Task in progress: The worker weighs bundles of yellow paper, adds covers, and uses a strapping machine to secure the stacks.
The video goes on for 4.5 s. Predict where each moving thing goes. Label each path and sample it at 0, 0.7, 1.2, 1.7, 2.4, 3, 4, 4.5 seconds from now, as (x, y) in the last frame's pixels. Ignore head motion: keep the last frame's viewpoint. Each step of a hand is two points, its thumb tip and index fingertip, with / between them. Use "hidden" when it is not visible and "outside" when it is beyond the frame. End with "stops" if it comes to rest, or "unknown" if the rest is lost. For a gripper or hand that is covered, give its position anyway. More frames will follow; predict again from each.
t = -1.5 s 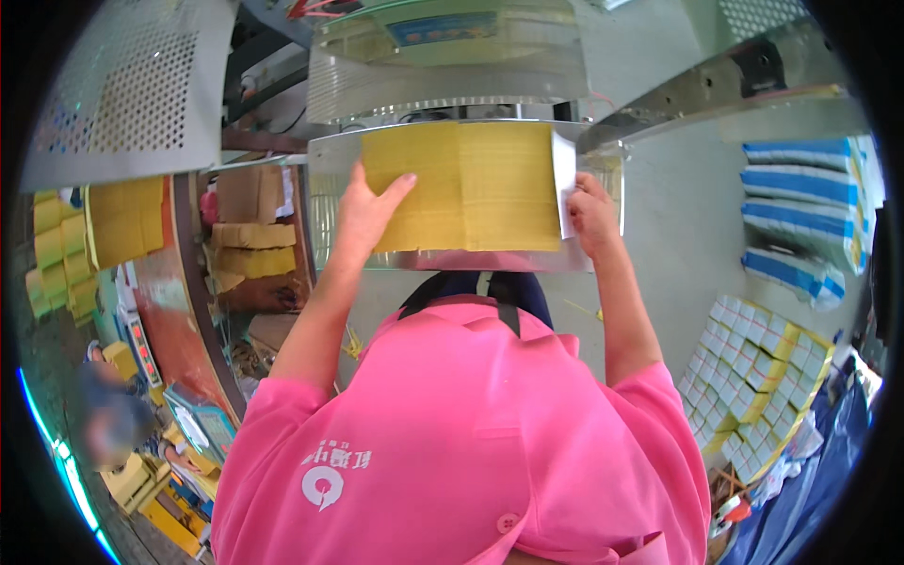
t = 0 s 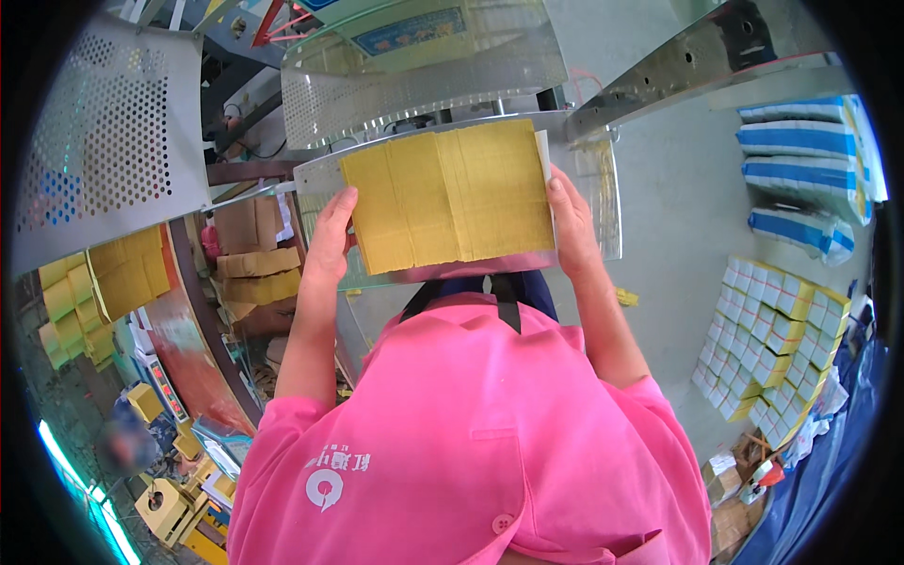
yellow paper bundle with white end covers: (449, 195) (452, 199) (453, 169) (466, 110) (475, 109) (480, 105) (472, 203) (477, 213)
left hand: (350, 191)/(366, 189) (348, 192)/(370, 185) (356, 172)/(388, 153) (375, 114)/(400, 102) (393, 113)/(410, 103) (397, 104)/(425, 98) (376, 156)/(404, 166) (391, 204)/(406, 182)
right hand: (551, 182)/(537, 163) (551, 179)/(536, 163) (545, 150)/(529, 130) (556, 91)/(541, 84) (564, 91)/(544, 89) (559, 90)/(549, 90) (563, 181)/(547, 178) (564, 219)/(560, 194)

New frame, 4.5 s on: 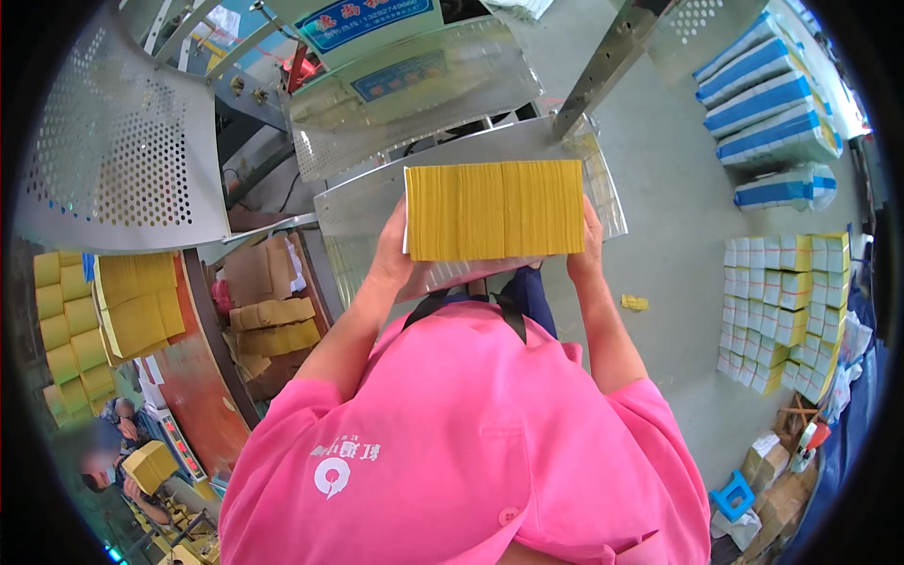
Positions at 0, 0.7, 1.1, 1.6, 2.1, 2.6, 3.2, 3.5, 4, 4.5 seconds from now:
yellow paper bundle with white end covers: (494, 210) (524, 218) (681, 297) (757, 353) (775, 382) (778, 371) (782, 353) (785, 354) (784, 351) (786, 317)
right hand: (571, 202)/(563, 183) (625, 230)/(612, 209) (720, 346)/(714, 326) (766, 398)/(763, 383) (779, 405)/(772, 396) (783, 368)/(772, 371) (793, 344)/(785, 343) (789, 365)/(784, 361) (780, 362)/(774, 362) (741, 377)/(738, 381)

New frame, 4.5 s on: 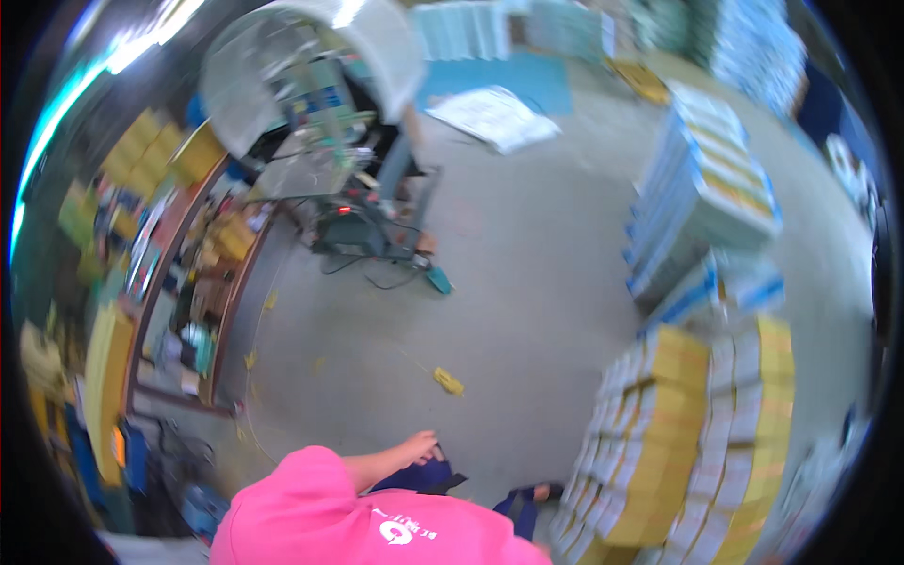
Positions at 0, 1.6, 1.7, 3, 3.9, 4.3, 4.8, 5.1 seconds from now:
left hand: (437, 439)/(434, 433) (161, 277)/(166, 279) (154, 264)/(159, 266) (154, 244)/(149, 245) (150, 247)/(150, 242) (149, 247)/(148, 242) (144, 246)/(143, 246) (144, 241)/(145, 245)
right hand: (537, 524)/(529, 528) (256, 288)/(259, 292) (248, 283)/(251, 287) (164, 233)/(161, 234) (161, 235)/(156, 232) (160, 234)/(156, 231) (152, 235)/(151, 238) (150, 237)/(149, 240)

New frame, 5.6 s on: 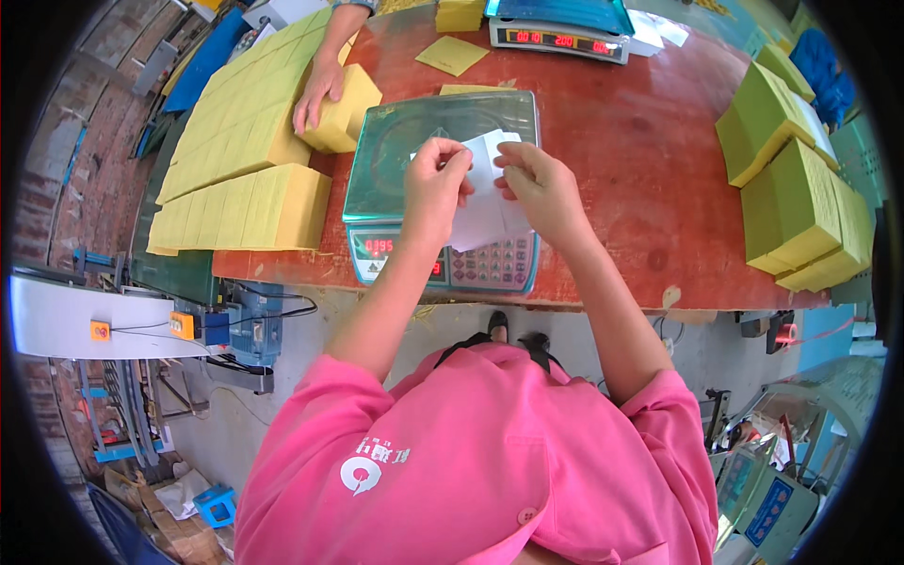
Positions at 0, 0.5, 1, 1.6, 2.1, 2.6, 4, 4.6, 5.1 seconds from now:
white cover sheet: (477, 198) (449, 171) (457, 172) (469, 175) (475, 155) (612, 128) (824, 152) (831, 158) (850, 210)
white cover sheet: hidden (498, 184) (495, 193) (491, 196) (510, 187) (709, 232) (632, 224) (659, 215) (704, 237)
white cover sheet: hidden hidden hidden hidden hidden (716, 232) (635, 227) stops
left hand: (470, 154)/(465, 155) (432, 235)/(436, 211) (468, 169)/(475, 176) (461, 150)/(468, 170) (461, 203)/(470, 181) (518, 143)/(521, 144) (752, 109)/(752, 108) (765, 101)/(766, 98) (797, 166)/(791, 172)
right hand: (511, 169)/(501, 151) (533, 192)/(521, 174) (498, 182)/(481, 164) (500, 189)/(484, 175) (511, 175)/(520, 173) (729, 249)/(729, 266) (660, 209)/(657, 207) (693, 215)/(688, 219) (711, 243)/(722, 228)

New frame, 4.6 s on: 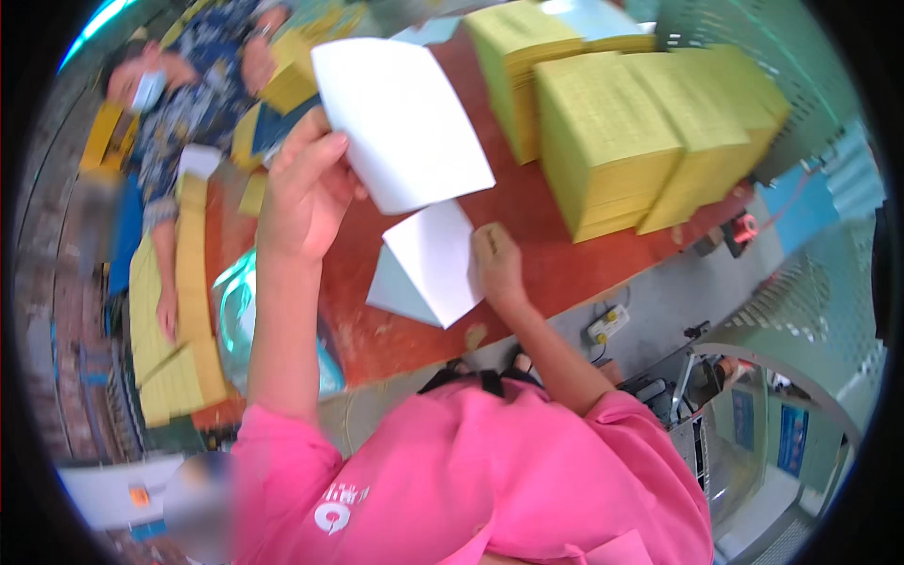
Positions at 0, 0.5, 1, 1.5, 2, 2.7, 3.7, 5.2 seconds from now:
yellow paper stack: (603, 145) (603, 145) (603, 145) (603, 145) (580, 159) (597, 282) (638, 504) (643, 506)
white cover sheet: (404, 124) (600, 101) (594, 104) (607, 103) (576, 110) (601, 269) (628, 490) hidden
white cover sheet: (435, 260) (495, 253) (491, 254) (484, 258) (563, 264) (586, 317) (636, 553) (663, 538)
left hand: (338, 134)/(353, 118) (555, 97)/(548, 112) (545, 101)/(534, 123) (611, 138)/(605, 88) (603, 60)/(590, 52) (627, 235)/(660, 179) (635, 492)/(662, 482) (655, 489)/(654, 481)
right hand: (478, 234)/(478, 240) (513, 250)/(520, 226) (510, 256)/(516, 225) (507, 262)/(515, 225) (594, 273)/(594, 267) (592, 325)/(582, 302) (643, 563)/(654, 549) (663, 541)/(662, 531)

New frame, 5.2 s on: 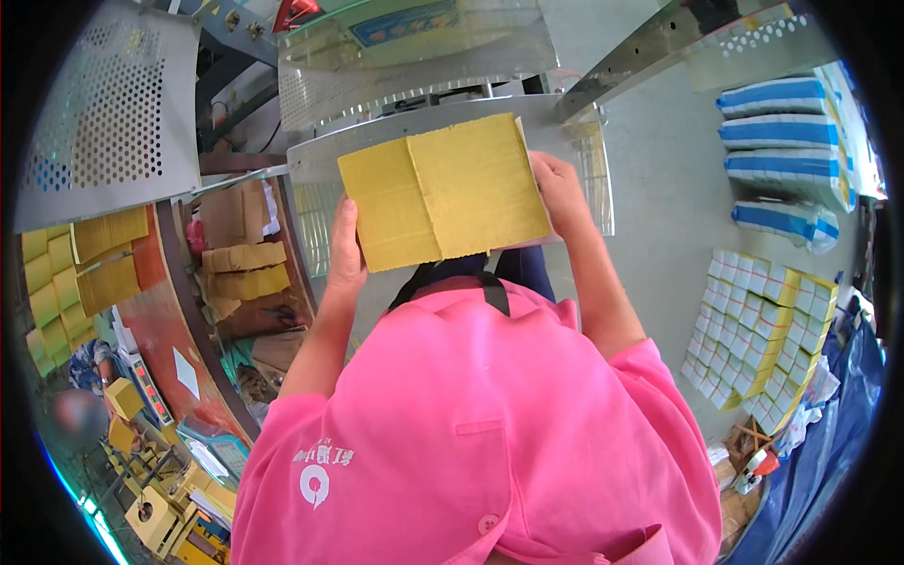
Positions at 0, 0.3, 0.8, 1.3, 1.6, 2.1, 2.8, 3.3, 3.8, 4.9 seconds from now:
yellow paper stack: (444, 192) (451, 186) (499, 125) (498, 126) (498, 125) (495, 125) (496, 125) (496, 126) (491, 124) (488, 128)
white cover sheet: (528, 158) (532, 138) hidden hidden hidden hidden hidden hidden hidden hidden
left hand: (348, 204)/(369, 190) (360, 197)/(383, 181) (401, 122)/(417, 116) (427, 125)/(410, 107) (428, 125)/(410, 106) (418, 126)/(403, 105) (430, 127)/(388, 92) (425, 132)/(386, 96) (419, 133)/(399, 95) (421, 135)/(400, 100)
right hand: (525, 161)/(517, 158) (538, 167)/(524, 155) (608, 133)/(611, 132) (547, 189)/(555, 189) (540, 186)/(545, 189) (547, 185)/(551, 182) (539, 187)/(547, 176) (531, 189)/(533, 180) (535, 158)/(538, 153) (530, 120)/(532, 119)

